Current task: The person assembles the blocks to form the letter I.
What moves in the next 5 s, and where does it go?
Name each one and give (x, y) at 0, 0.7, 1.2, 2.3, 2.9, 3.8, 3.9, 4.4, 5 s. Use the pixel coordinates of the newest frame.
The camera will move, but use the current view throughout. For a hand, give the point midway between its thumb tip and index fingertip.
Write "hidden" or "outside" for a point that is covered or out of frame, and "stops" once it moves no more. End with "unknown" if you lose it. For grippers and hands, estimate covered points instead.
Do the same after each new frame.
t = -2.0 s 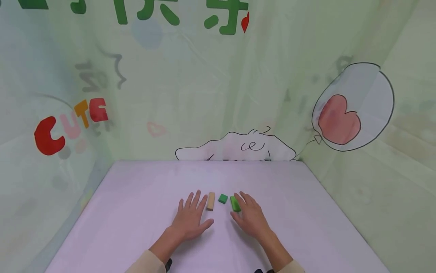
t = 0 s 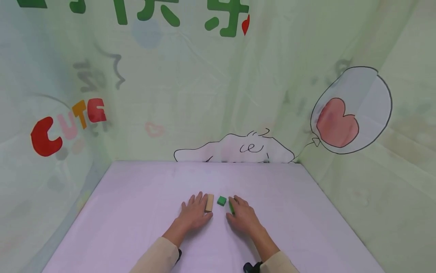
long light green block: (232, 206) (233, 208) (233, 208) (233, 208) (233, 207) (233, 209) (233, 210) (231, 212) (231, 218)
right hand: (239, 205) (241, 206) (241, 206) (241, 206) (241, 206) (241, 208) (241, 209) (239, 212) (239, 217)

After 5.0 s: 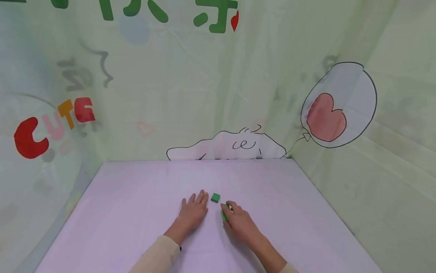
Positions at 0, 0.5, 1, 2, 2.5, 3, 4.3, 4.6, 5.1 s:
long light green block: (225, 214) (224, 220) (222, 225) (220, 233) stops
right hand: (232, 213) (231, 219) (229, 225) (226, 232) (226, 234) (226, 234) (227, 244) stops

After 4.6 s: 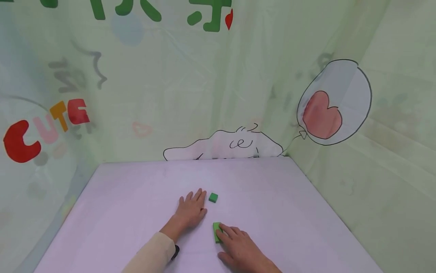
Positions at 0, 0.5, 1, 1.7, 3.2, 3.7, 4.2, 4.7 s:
left hand: (216, 200) (216, 200) (217, 200) (223, 203) (230, 210) stops

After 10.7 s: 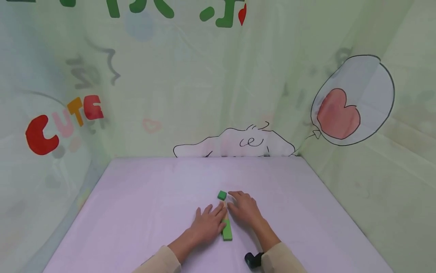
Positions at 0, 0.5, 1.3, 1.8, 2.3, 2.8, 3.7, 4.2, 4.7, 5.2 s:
right hand: (239, 198) (237, 194) (232, 192) (232, 192) (233, 192) (232, 193) (231, 194) (235, 189) (238, 191) (239, 190)

